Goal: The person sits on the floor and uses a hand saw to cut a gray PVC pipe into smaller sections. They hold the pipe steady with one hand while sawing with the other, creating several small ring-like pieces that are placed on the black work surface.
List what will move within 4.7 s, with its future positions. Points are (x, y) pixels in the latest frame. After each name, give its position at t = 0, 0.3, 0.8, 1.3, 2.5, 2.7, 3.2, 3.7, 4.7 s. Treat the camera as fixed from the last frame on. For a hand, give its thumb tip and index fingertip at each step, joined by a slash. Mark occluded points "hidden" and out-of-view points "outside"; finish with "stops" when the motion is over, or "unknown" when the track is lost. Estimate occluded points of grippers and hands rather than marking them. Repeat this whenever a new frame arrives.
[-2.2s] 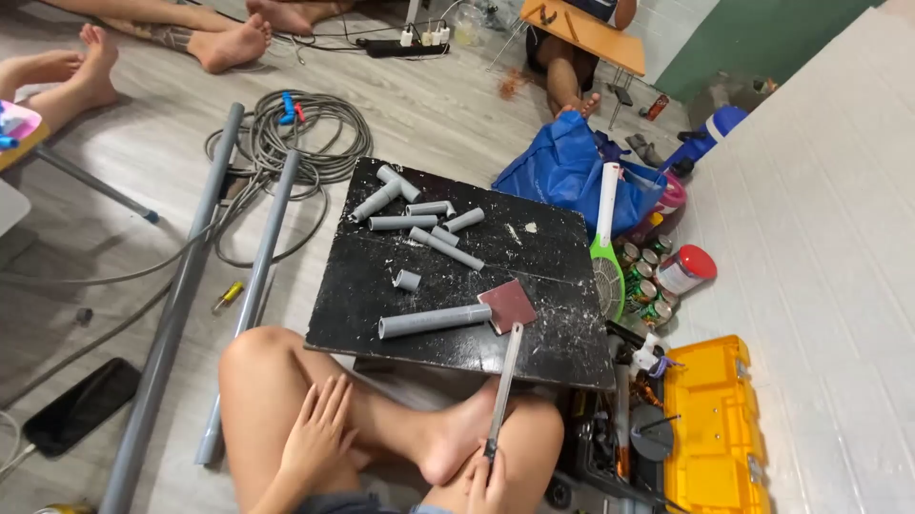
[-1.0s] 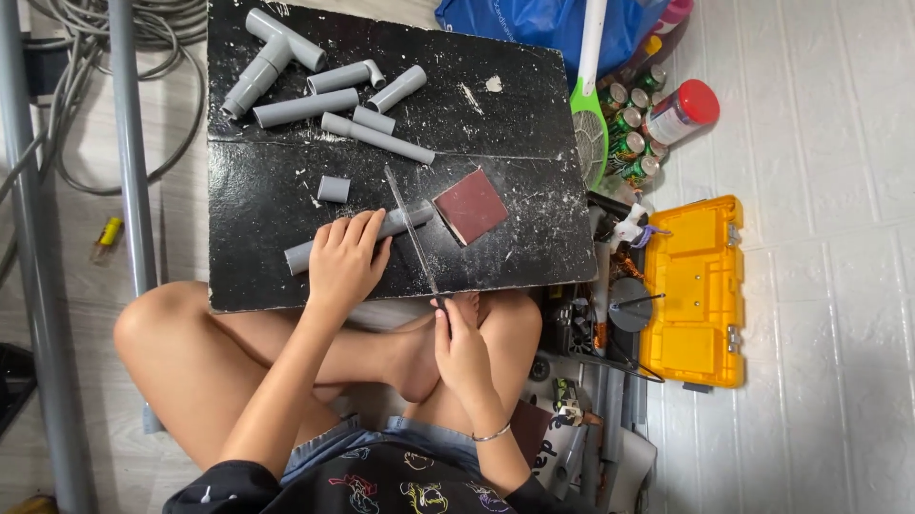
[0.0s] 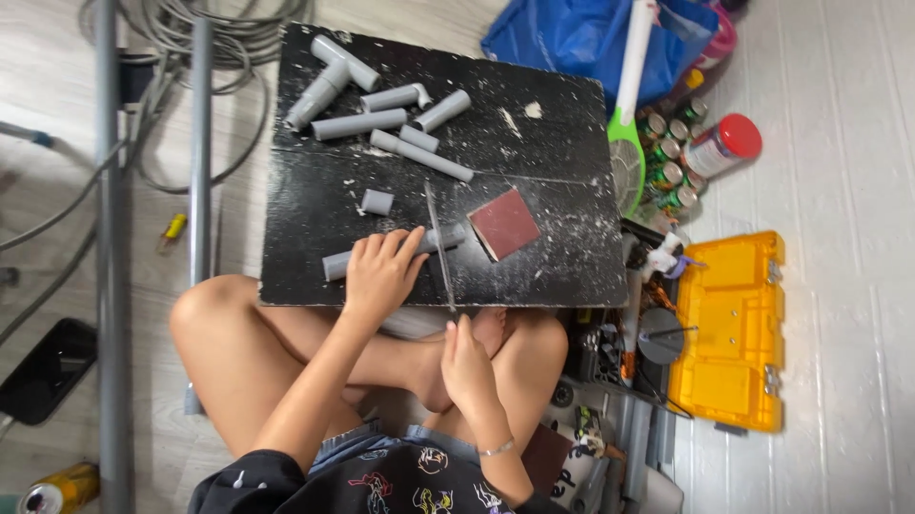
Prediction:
small hand saw with black handle: (446, 276) (452, 312) (443, 275) (451, 294) (443, 264) (445, 281) (453, 320) (453, 303) (458, 315)
right hand: (447, 329)/(458, 320) (455, 355)/(454, 362) (442, 319)/(447, 326) (460, 343)/(460, 349) (443, 308)/(454, 306) (442, 328)/(451, 322) (455, 365)/(458, 378) (457, 356)/(457, 365) (460, 365)/(459, 370)

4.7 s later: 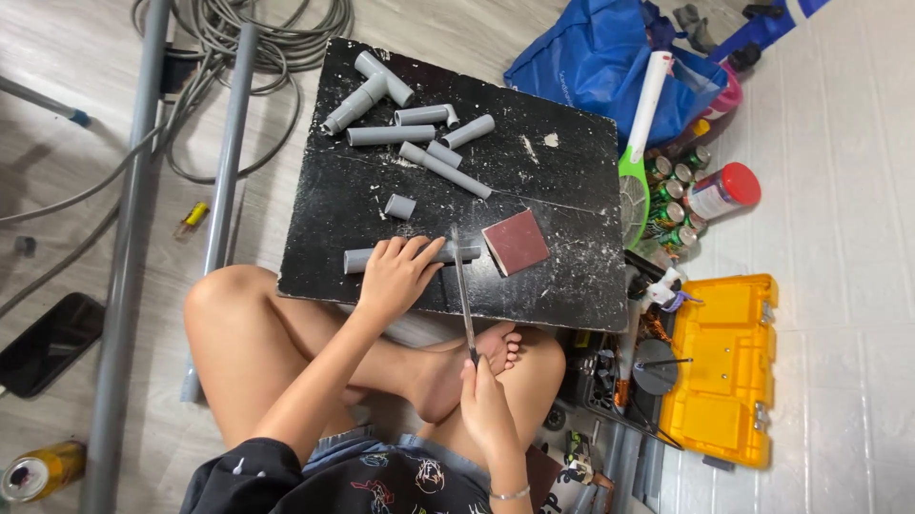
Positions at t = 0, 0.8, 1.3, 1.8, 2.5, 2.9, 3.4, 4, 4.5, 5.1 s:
left hand: (436, 260)/(438, 234) (445, 266)/(450, 241) stops
right hand: (467, 369)/(464, 374) (478, 375)/(448, 376) (472, 377)/(449, 369) (471, 376)/(450, 369) (471, 377)/(452, 369) (471, 377)/(451, 369) (480, 347)/(459, 338) (478, 361)/(460, 354) (475, 373)/(458, 364) (476, 373)/(460, 364)

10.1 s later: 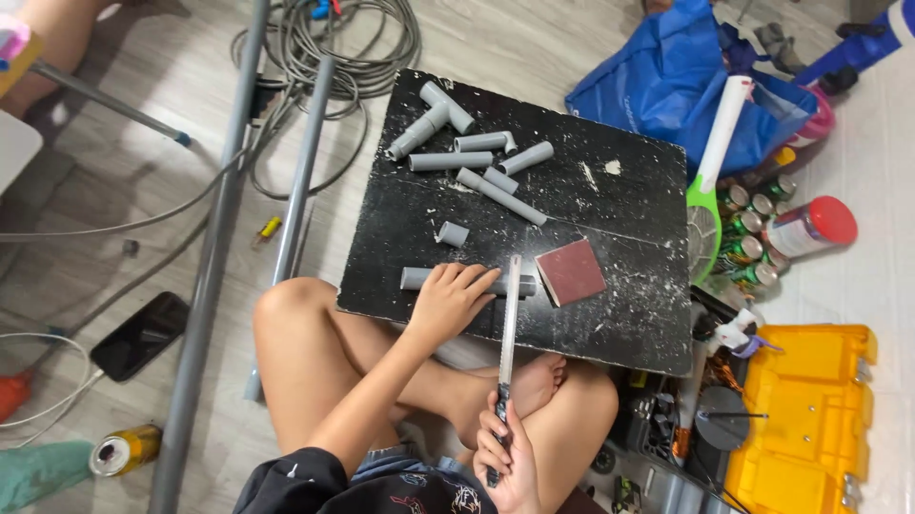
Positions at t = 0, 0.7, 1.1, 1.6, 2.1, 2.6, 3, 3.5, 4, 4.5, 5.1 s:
small hand saw with black handle: (506, 366) (504, 358) (502, 364) (507, 346) (504, 365) (510, 356) (507, 338) (507, 342) (505, 350) (504, 347) (502, 362)
right hand: (511, 408)/(495, 397) (510, 399)/(489, 384) (506, 405)/(487, 389) (510, 387)/(492, 371) (509, 408)/(489, 395) (517, 397)/(501, 384) (511, 377)/(494, 365) (514, 381)/(496, 369) (512, 390)/(492, 377) (510, 384)/(492, 372) (508, 404)/(489, 391)

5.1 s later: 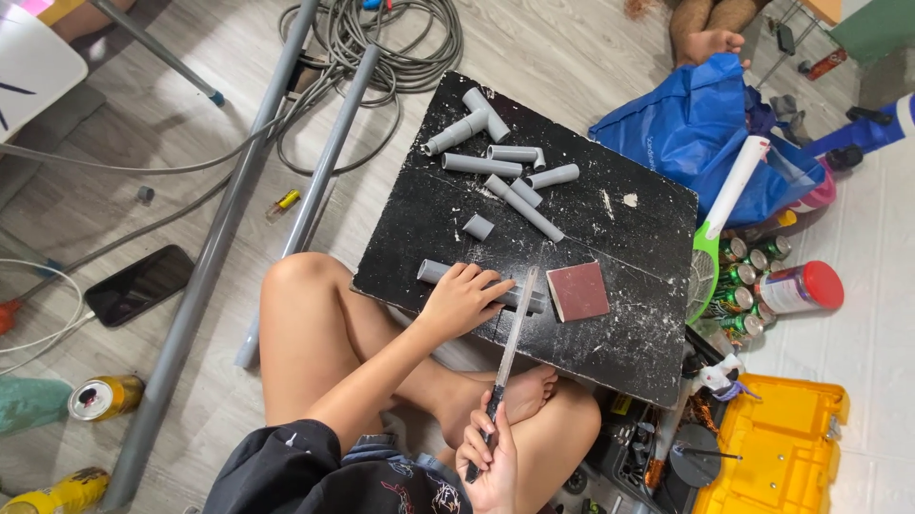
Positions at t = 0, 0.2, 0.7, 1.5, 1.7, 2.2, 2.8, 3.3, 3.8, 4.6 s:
small hand saw with black handle: (503, 368) (508, 366) (509, 351) (510, 345) (507, 356) (510, 361) (507, 375) (513, 336) (489, 391) (516, 330)
right hand: (503, 411)/(487, 395) (507, 407)/(492, 392) (507, 393)/(493, 377) (507, 386)/(494, 371) (504, 396)/(491, 379) (510, 401)/(494, 385) (504, 416)/(488, 400) (510, 376)/(495, 361) (487, 437)/(468, 418) (514, 369)/(501, 350)

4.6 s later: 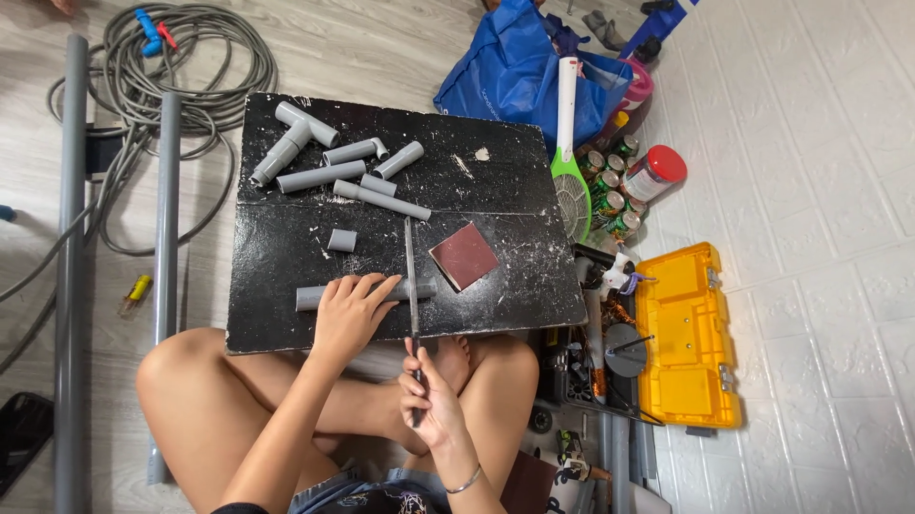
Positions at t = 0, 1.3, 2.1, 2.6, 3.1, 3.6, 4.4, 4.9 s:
small hand saw with black handle: (415, 318) (421, 381) (417, 363) (420, 335) (420, 370) (417, 329) (422, 348) (418, 346)
right hand: (426, 354)/(408, 342) (433, 425)/(415, 410) (425, 402)/(411, 393) (431, 374)/(415, 365) (428, 416)/(409, 407) (428, 367)/(411, 361) (435, 388)/(416, 374) (428, 388)/(411, 376)

